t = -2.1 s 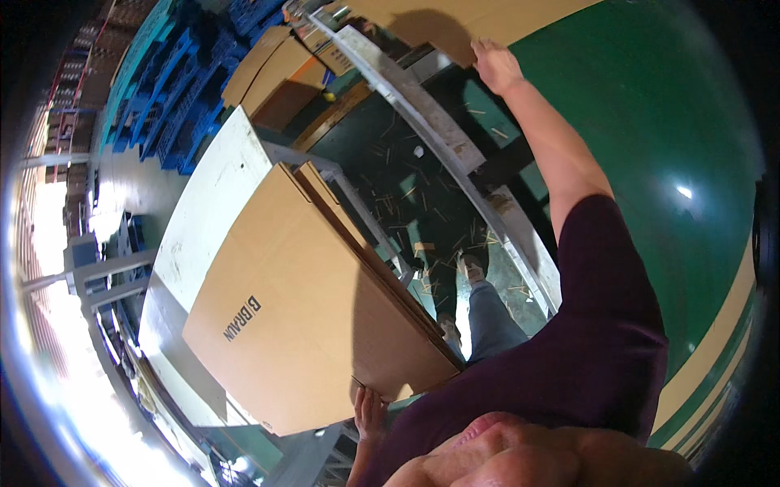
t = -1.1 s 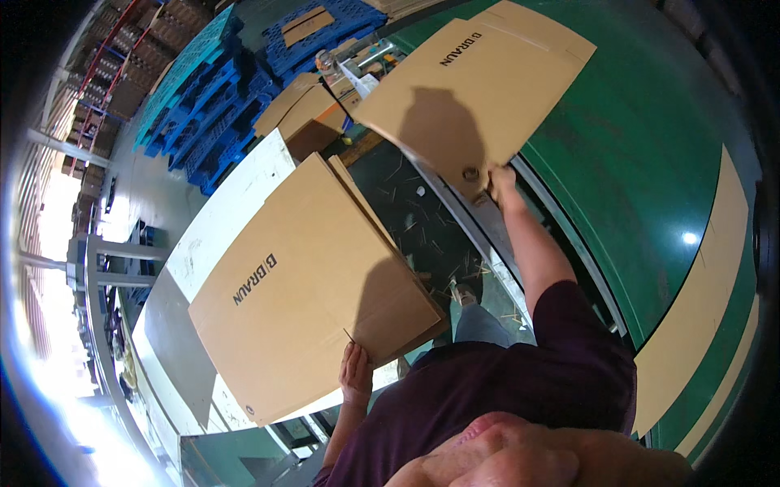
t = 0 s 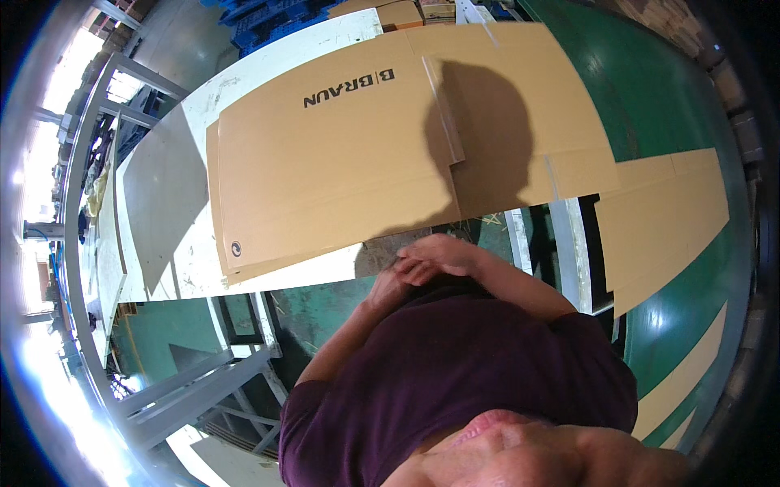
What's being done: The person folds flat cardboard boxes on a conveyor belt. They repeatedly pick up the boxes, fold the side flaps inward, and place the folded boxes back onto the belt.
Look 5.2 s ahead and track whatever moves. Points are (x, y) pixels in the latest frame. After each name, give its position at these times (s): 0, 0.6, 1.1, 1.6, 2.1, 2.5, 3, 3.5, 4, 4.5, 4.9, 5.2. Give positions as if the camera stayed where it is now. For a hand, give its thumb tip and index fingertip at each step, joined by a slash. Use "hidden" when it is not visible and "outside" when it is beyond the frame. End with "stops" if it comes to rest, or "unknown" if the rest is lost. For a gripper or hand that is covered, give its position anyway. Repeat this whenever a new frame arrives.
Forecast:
flat B|BRAUN cardboard box: (402, 140) (379, 142) (360, 145) (361, 159) (371, 155) (373, 152) (370, 144) (364, 144) (380, 142) stops
flat B|BRAUN cardboard box: (682, 371) (682, 371) (682, 371) (682, 371) (682, 371) (682, 371) (682, 371) (682, 371) (651, 185) (706, 203) (652, 209) (610, 205)
left hand: (416, 274)/(419, 267) (445, 223)/(446, 208) (334, 182)/(315, 172) (203, 168)/(214, 174) (202, 166)/(203, 187) (240, 161)/(233, 162) (454, 226)/(449, 197) (448, 228)/(446, 200) (436, 225)/(439, 200) (420, 215)/(427, 191) (423, 217)/(430, 193) (428, 216)/(433, 193)
right hand: (417, 244)/(406, 253) (526, 188)/(525, 173) (474, 171)/(482, 136) (482, 85)/(484, 82) (462, 87)/(482, 77) (457, 85)/(483, 76) (455, 74)/(482, 70) (472, 68)/(479, 73) (609, 267)/(622, 258) (649, 253)/(656, 243) (705, 269)/(712, 282) (606, 257)/(604, 252)

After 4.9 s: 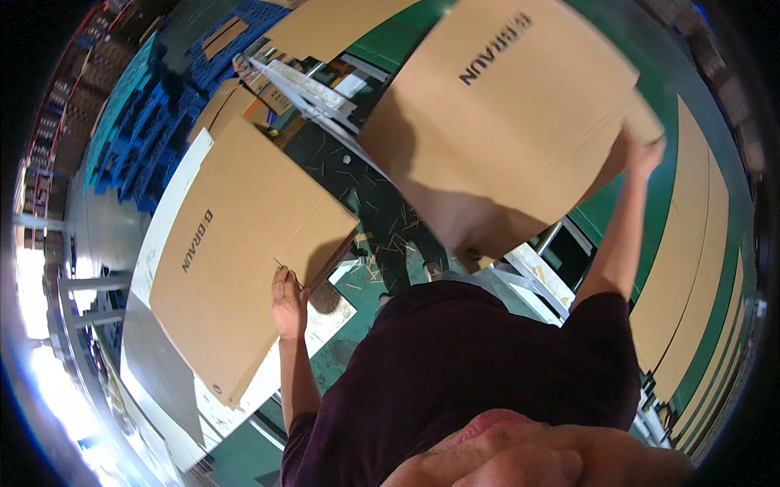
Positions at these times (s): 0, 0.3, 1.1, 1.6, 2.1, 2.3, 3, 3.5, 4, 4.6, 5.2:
flat B|BRAUN cardboard box: (506, 122) (469, 152) (261, 250) (253, 260) (253, 249) (239, 264) (245, 275) (247, 261) (242, 256) stops
flat B|BRAUN cardboard box: (335, 24) (335, 24) (335, 24) (335, 24) (335, 24) (335, 24) (335, 24) (335, 24) (337, 13) (353, 18) (414, 87)
left hand: (304, 292)/(292, 274) (305, 291)/(293, 273) (319, 285)/(311, 279) (313, 360)/(312, 353) (310, 278)/(297, 267) (308, 280)/(296, 270) (314, 284)/(302, 277) (318, 290)/(301, 271) (320, 318)/(310, 309) (312, 305)/(299, 293) (308, 288)/(293, 274)
right hand: (629, 120)/(649, 125) (521, 189)/(518, 184) (293, 310)/(287, 309) (289, 345)/(304, 350) (378, 126)/(381, 116) (326, 178)/(316, 163) (314, 270)/(308, 263) (315, 241)/(299, 238) (346, 67)/(343, 52) (410, 74)/(397, 59) (514, 78)/(542, 68)

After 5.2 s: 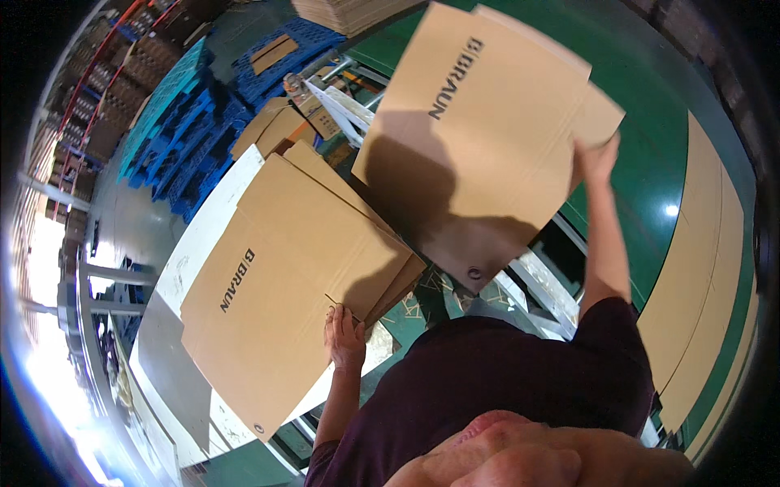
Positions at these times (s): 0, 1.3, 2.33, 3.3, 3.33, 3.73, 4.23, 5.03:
flat B|BRAUN cardboard box: (481, 140) (294, 290) (289, 302) (311, 292) (312, 293) (314, 294) (314, 294) (304, 301)
left hand: (361, 325)/(348, 311) (382, 331)/(379, 322) (374, 322)/(370, 315) (203, 374)/(212, 376) (199, 375)/(209, 374) (200, 369)/(212, 384) (210, 365)/(210, 376) (376, 324)/(359, 302)
right hand: (572, 137)/(596, 127) (366, 318)/(360, 327) (378, 303)/(368, 303) (322, 193)/(333, 172) (323, 195)/(333, 174) (318, 203)/(342, 173) (310, 201)/(329, 174) (329, 189)/(336, 186)

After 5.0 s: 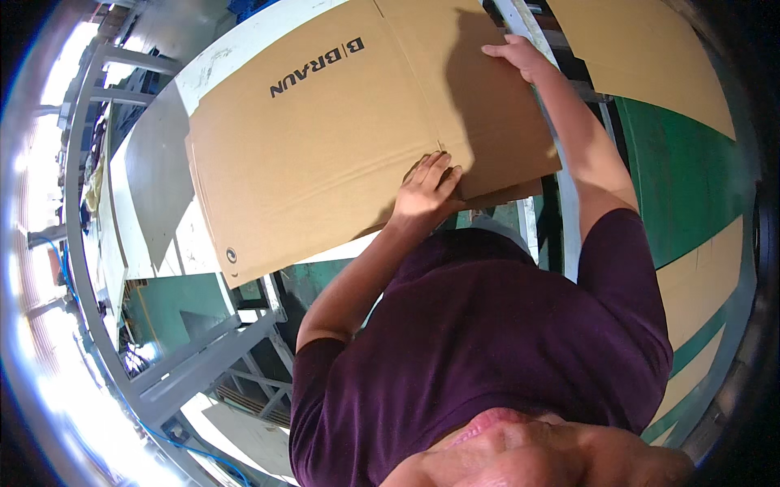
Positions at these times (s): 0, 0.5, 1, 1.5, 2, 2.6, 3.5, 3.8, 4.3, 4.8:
flat B|BRAUN cardboard box: (366, 134) (360, 137) (357, 132) (355, 122) (360, 116) (360, 116) (360, 116) (360, 116) hidden hidden
flat B|BRAUN cardboard box: (646, 58) (646, 58) (646, 58) (646, 58) (618, 50) (624, 44) (598, 94) (591, 54) (394, 118) (399, 117)
left hand: (457, 206)/(460, 173) (481, 204)/(482, 175) (475, 205)/(479, 171) (473, 205)/(477, 178) (455, 202)/(452, 183) (448, 201)/(444, 182) (456, 198)/(448, 184) (462, 192)/(458, 176) (453, 223)/(453, 213) (441, 228)/(443, 205)
right hand: (482, 42)/(482, 45) (523, 52)/(537, 65) (501, 9)/(499, 21) (480, 12)/(495, 21) (600, 97)/(608, 83) (622, 80)/(625, 71) (623, 139)/(616, 135) (643, 112)/(641, 105) (361, 234)/(349, 238) (412, 238)/(407, 237)

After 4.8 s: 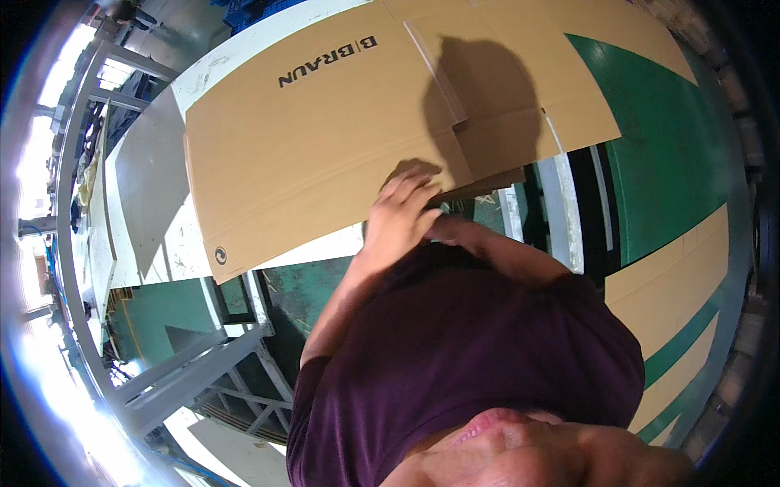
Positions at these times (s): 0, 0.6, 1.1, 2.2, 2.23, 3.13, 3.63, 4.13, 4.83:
flat B|BRAUN cardboard box: (390, 122) (416, 99) (374, 116) (363, 126) (362, 127) (356, 119) (360, 122) (365, 131) (390, 122)
left hand: (433, 214)/(434, 192) (448, 195)/(450, 175) (452, 190)/(448, 175) (184, 172)/(197, 178) (184, 170)/(197, 178) (291, 141)/(287, 131) (448, 200)/(449, 170) (453, 196)/(454, 170) (442, 190)/(440, 170)
right hand: (404, 231)/(399, 232) (598, 118)/(604, 108) (467, 171)/(458, 158) (465, 47)/(480, 40) (465, 47)/(480, 40) (453, 41)/(480, 25) (454, 47)/(488, 33) (493, 99)/(515, 83) (487, 110)/(510, 99)

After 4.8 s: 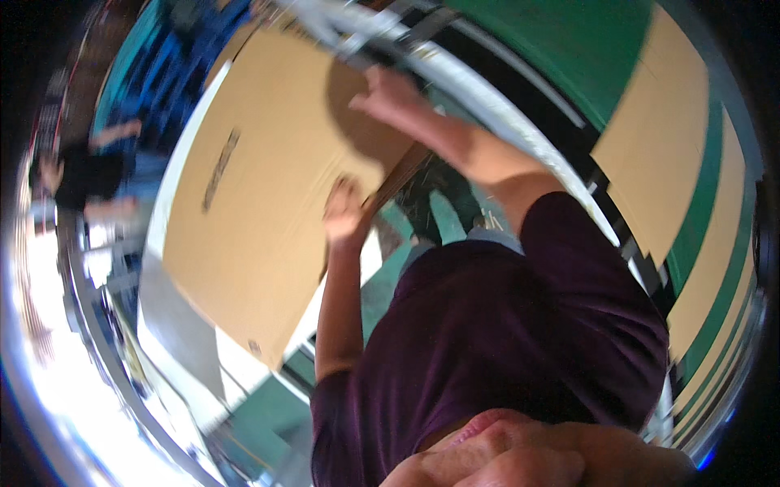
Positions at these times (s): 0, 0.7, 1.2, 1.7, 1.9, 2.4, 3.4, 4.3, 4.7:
flat B|BRAUN cardboard box: (652, 146) (645, 156) hidden (615, 127) (610, 108) (371, 107) (288, 162) (265, 188) (259, 193)
left hand: (373, 196)/(357, 183) (345, 198)/(325, 185) (345, 193)/(327, 180) (346, 195)/(333, 184) (353, 196)/(338, 183) (365, 190)/(349, 175) (386, 275)/(380, 259) (383, 190)/(375, 183) (387, 191)/(371, 173)
right hand: (359, 103)/(373, 76) (648, 244)/(647, 249) (716, 185)/(689, 123) (616, 180)/(617, 180) (628, 160)/(624, 149) (476, 138)/(468, 119) (392, 220)/(385, 222) (393, 157)/(379, 156) (376, 100)/(362, 90)

